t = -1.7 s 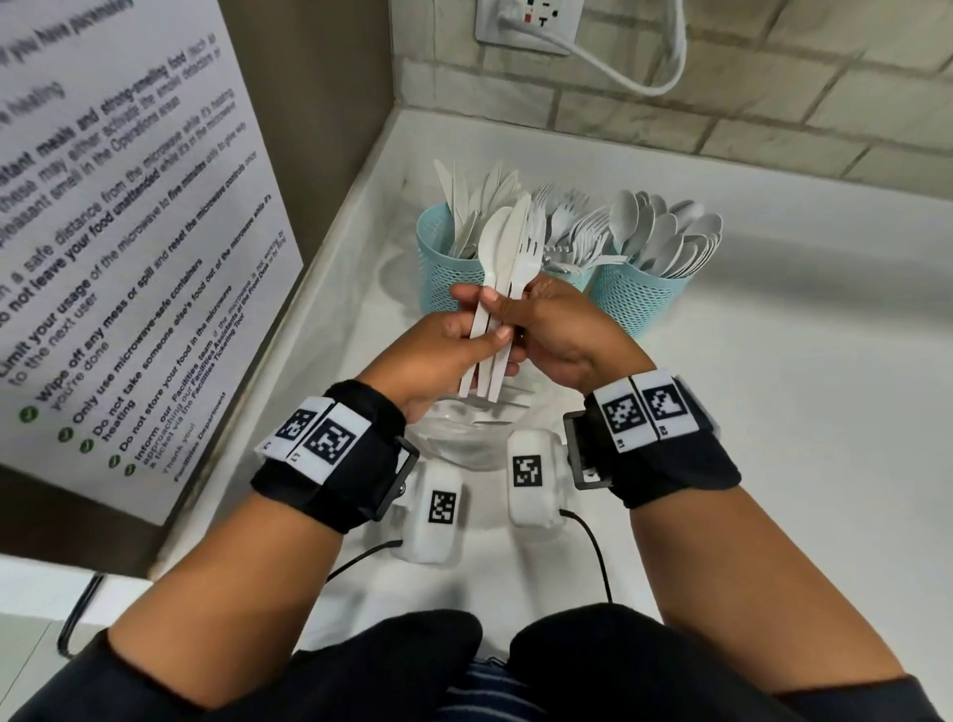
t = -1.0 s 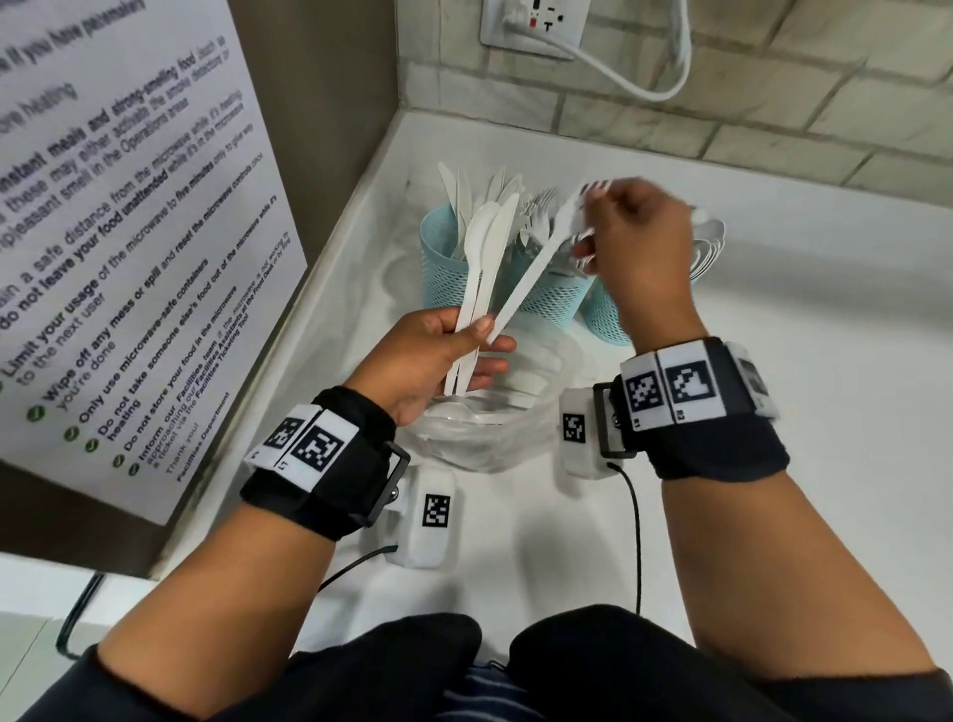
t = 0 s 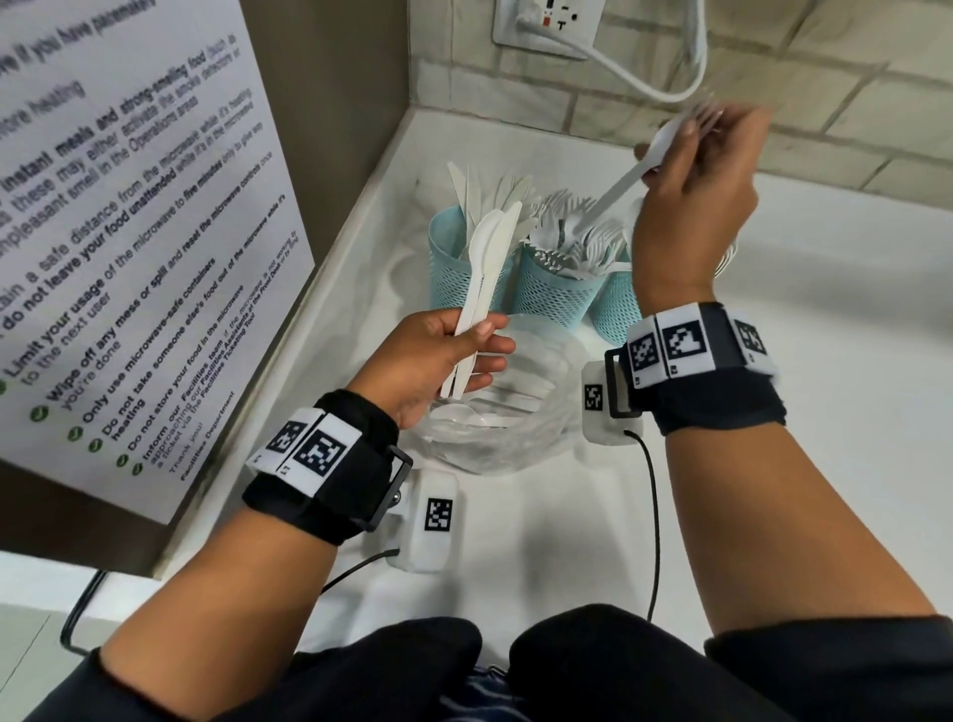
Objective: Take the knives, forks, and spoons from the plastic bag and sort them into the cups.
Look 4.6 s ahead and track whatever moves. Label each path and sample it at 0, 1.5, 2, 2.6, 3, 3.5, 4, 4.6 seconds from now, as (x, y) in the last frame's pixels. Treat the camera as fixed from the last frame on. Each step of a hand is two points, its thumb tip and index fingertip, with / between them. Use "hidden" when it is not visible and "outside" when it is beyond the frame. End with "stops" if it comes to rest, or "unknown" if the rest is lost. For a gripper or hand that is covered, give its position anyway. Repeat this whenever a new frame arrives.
white plastic knife: (485, 290) (575, 150) hidden hidden hidden hidden hidden hidden
white plastic spoon: (472, 290) (451, 271) (440, 267) (535, 239) (779, 151) hidden hidden hidden
left hand: (495, 320)/(510, 319) (452, 287)/(483, 297) (427, 271)/(469, 290) (485, 275)/(503, 297) (482, 338)/(473, 346) (477, 345)/(478, 342) (445, 351)/(474, 332) (439, 339)/(472, 325)
right hand: (697, 127)/(693, 134) (670, 81)/(668, 68) (490, 211)/(482, 210) (583, 157)/(577, 189) (944, 41)/(860, 83) (681, 234)/(684, 226) (512, 360)/(487, 358) (484, 397)/(491, 371)

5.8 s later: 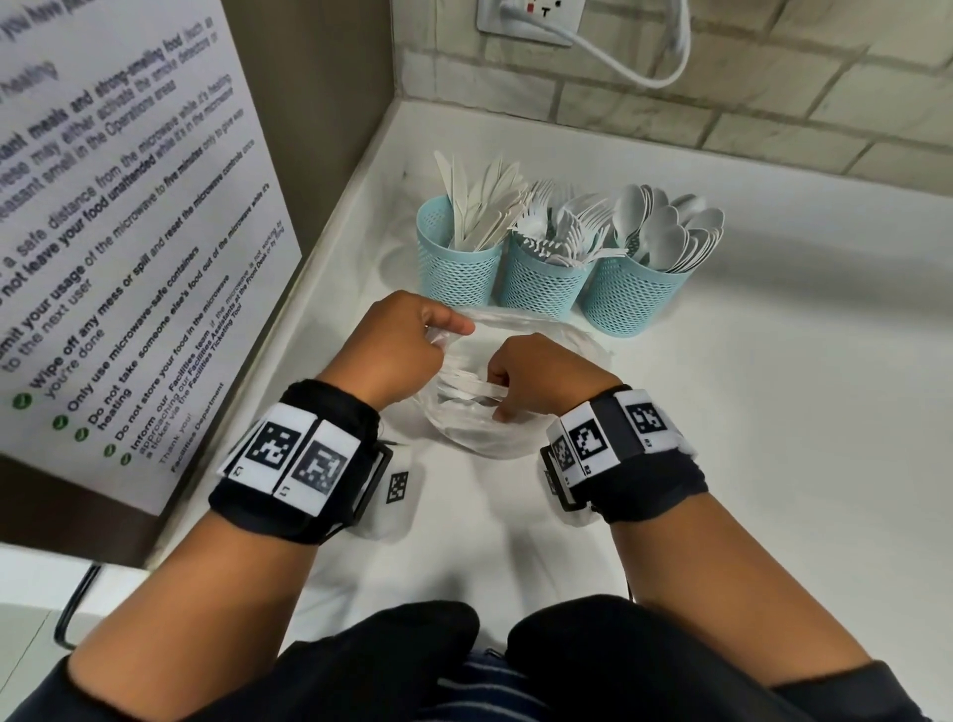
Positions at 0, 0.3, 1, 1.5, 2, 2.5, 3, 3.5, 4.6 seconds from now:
white plastic knife: hidden hidden (526, 345) (502, 345) (520, 291) (575, 146) hidden hidden hidden
white plastic fork: hidden hidden (526, 269) (510, 265) (501, 265) (453, 255) (445, 259) (481, 252) hidden
white plastic spoon: hidden hidden (505, 269) (488, 271) (481, 270) (433, 257) (426, 264) (456, 258) (491, 264)
left hand: (438, 338)/(474, 320) (434, 337)/(470, 319) (517, 327)/(528, 299) (508, 312)/(525, 329) (499, 305)/(521, 318) (456, 287)/(480, 293) (443, 291)/(469, 278) (466, 275)/(496, 280) (489, 278)/(515, 282)
right hand: (489, 418)/(493, 399) (494, 413)/(507, 402) (498, 284)/(513, 275) (488, 263)/(494, 272) (528, 227)/(523, 243) (640, 87)/(649, 70) (487, 194)/(478, 195) (531, 139)/(540, 129) (579, 173)/(575, 178)

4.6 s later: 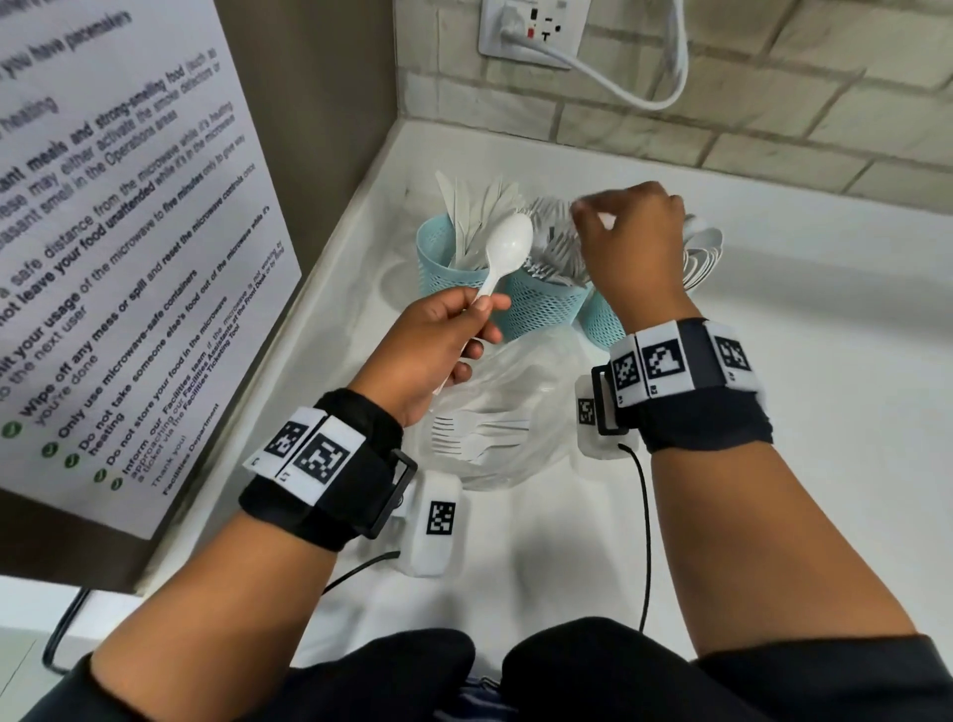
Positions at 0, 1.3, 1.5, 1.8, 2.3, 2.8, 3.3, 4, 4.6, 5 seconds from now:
white plastic spoon: (488, 286) (665, 257) hidden hidden hidden hidden hidden hidden hidden hidden
small bunch of white forks: (476, 435) (476, 435) (476, 435) (476, 435) (476, 435) (466, 431) (470, 437) (493, 373) (491, 307) (485, 313)
clear plastic bag: (503, 412) (503, 412) (503, 412) (497, 404) (478, 417) stops
left hand: (488, 298)/(513, 302) (483, 403)/(490, 398) (466, 394)/(494, 404) (467, 384)/(476, 333) (434, 394)/(467, 356) (452, 394)/(480, 348) (452, 392)/(483, 346) (418, 386)/(461, 350) (493, 319)/(515, 335) (490, 320)/(521, 352)
right hand: (577, 194)/(574, 198) (703, 203)/(698, 191) (670, 243)/(668, 234) (637, 228)/(594, 224) (485, 441)/(472, 401) (480, 455)/(474, 419) (482, 454)/(493, 427) (487, 407)/(480, 396) (478, 291)/(481, 287) (466, 293)/(464, 305)

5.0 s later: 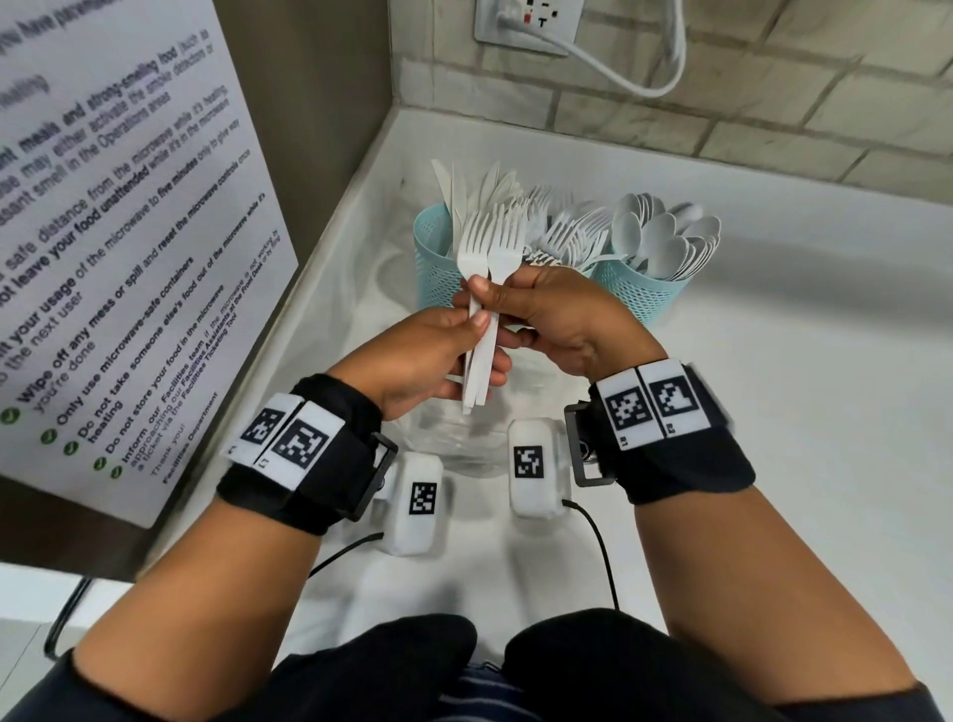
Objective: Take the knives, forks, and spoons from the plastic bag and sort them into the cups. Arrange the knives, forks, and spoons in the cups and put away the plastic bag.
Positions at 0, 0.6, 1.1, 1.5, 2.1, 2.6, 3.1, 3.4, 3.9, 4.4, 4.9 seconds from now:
small bunch of white forks: (485, 298) (528, 265) (588, 194) hidden hidden hidden hidden hidden hidden hidden hidden
white plastic fork: hidden hidden hidden hidden hidden (497, 366) (550, 223) (666, 110) hidden hidden hidden
clear plastic bag: (476, 417) (476, 417) (476, 417) (485, 394) (468, 395) (470, 400) (487, 393) (490, 387) (446, 373) stops
teal mesh knife cup: (439, 268) (439, 268) (439, 268) (439, 268) (439, 268) (439, 268) (439, 268) (439, 268) (459, 272) (456, 266) (409, 245)
bunch of white knives: (472, 193) (472, 193) (472, 193) (472, 193) (472, 193) (472, 193) (472, 193) (472, 193) (472, 193) (465, 198) (430, 174)
left hand: (488, 308)/(520, 341) (501, 296)/(527, 325) (476, 359)/(475, 360) (442, 386)/(461, 371) (425, 382)/(457, 328) (407, 412)/(458, 337) (443, 450)/(457, 343) (464, 427)/(469, 359) (490, 270)/(406, 208) (492, 270)/(423, 210) (394, 210)/(421, 209)
right hand: (464, 282)/(463, 294) (530, 214)/(554, 198) (615, 141)/(622, 134) (539, 226)/(548, 214) (482, 443)/(476, 413) (498, 396)/(510, 391) (538, 202)/(524, 197) (663, 96)/(771, 38) (570, 167)/(585, 162) (506, 209)/(513, 216) (400, 232)/(502, 168)

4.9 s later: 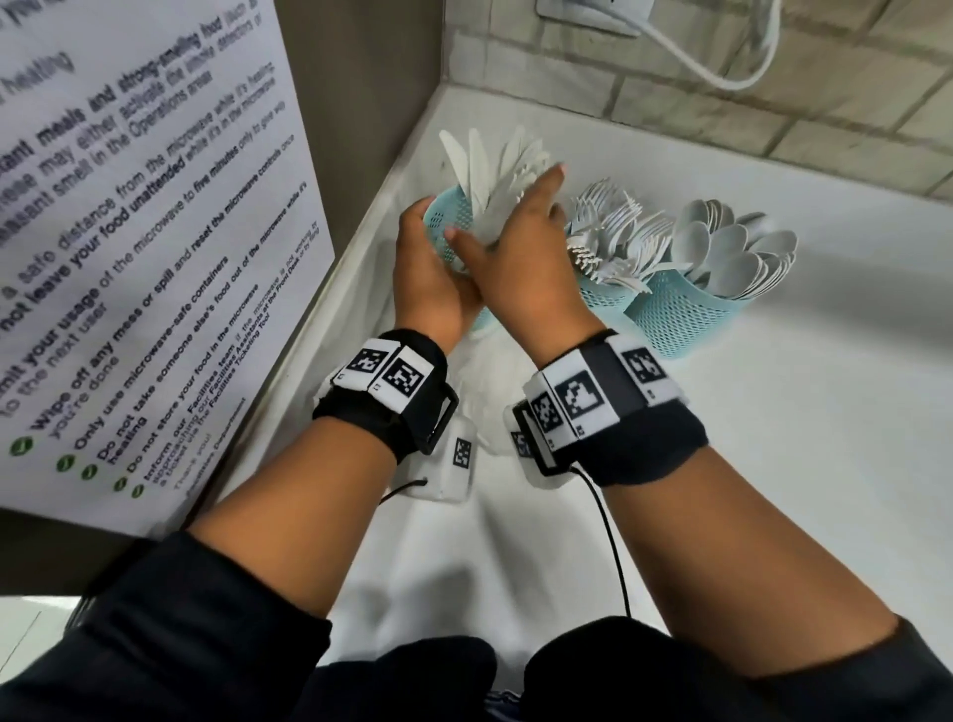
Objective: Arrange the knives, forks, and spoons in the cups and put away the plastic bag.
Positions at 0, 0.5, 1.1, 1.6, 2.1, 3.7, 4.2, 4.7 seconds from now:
teal mesh knife cup: (459, 250) (473, 272) (464, 279) (471, 278) (465, 279) (472, 287) stops
teal mesh fork cup: (608, 295) (608, 295) (608, 295) (608, 295) (608, 295) (583, 290) (583, 295) (583, 299)
bunch of white knives: (496, 179) (497, 194) (469, 190) (490, 195) (470, 190) (468, 205) stops
large bunch of white forks: (618, 234) (618, 234) (618, 234) (618, 234) (618, 234) (589, 240) (603, 259) (596, 238)
left hand: (440, 204)/(468, 204) (519, 277)/(474, 228) (480, 295)/(450, 241) (516, 297)/(446, 235) (490, 296)/(446, 242) (617, 270)/(595, 255) unknown
right hand: (444, 229)/(560, 164) (477, 182)/(490, 172) (422, 193)/(484, 159) (459, 169)/(513, 140) (449, 188)/(470, 160) (562, 256)/(568, 197) (565, 277)/(657, 207) (552, 238)/(627, 158)

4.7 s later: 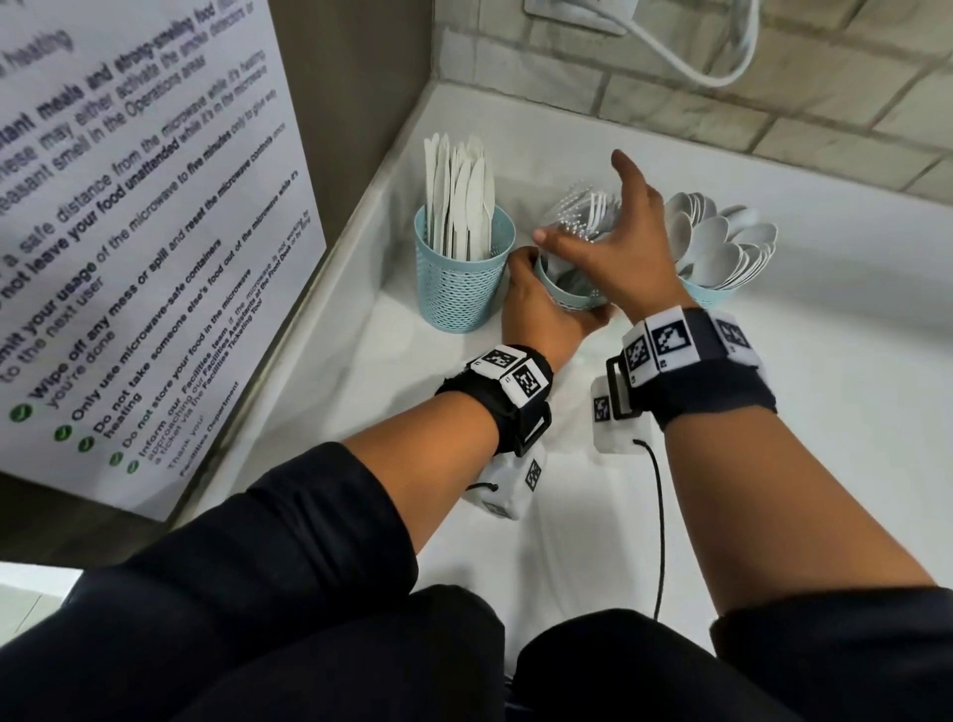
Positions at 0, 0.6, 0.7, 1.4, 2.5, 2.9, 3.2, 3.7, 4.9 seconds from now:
teal mesh spoon cup: (706, 296) (706, 296) (706, 296) (706, 296) (706, 296) (706, 296) (669, 280) (677, 290) (670, 290)
bunch of white spoons: (721, 243) (721, 243) (721, 243) (721, 243) (721, 243) (683, 226) (684, 229) (676, 237) (696, 245)
left hand: (620, 295)/(557, 256) (554, 244)/(574, 251) (601, 285)/(568, 252) (593, 264)/(571, 256) (605, 309)/(546, 269) (625, 321)/(602, 341) (679, 355)/(659, 287) (700, 330)/(615, 270) (699, 337)/(632, 278)
right hand: (540, 229)/(613, 151) (534, 214)/(614, 153) (537, 217)/(605, 153) (583, 183)/(584, 175) (570, 180)/(587, 153) (652, 213)/(703, 193) (692, 212)/(702, 222) (660, 221)/(663, 227) (670, 228)/(687, 232)

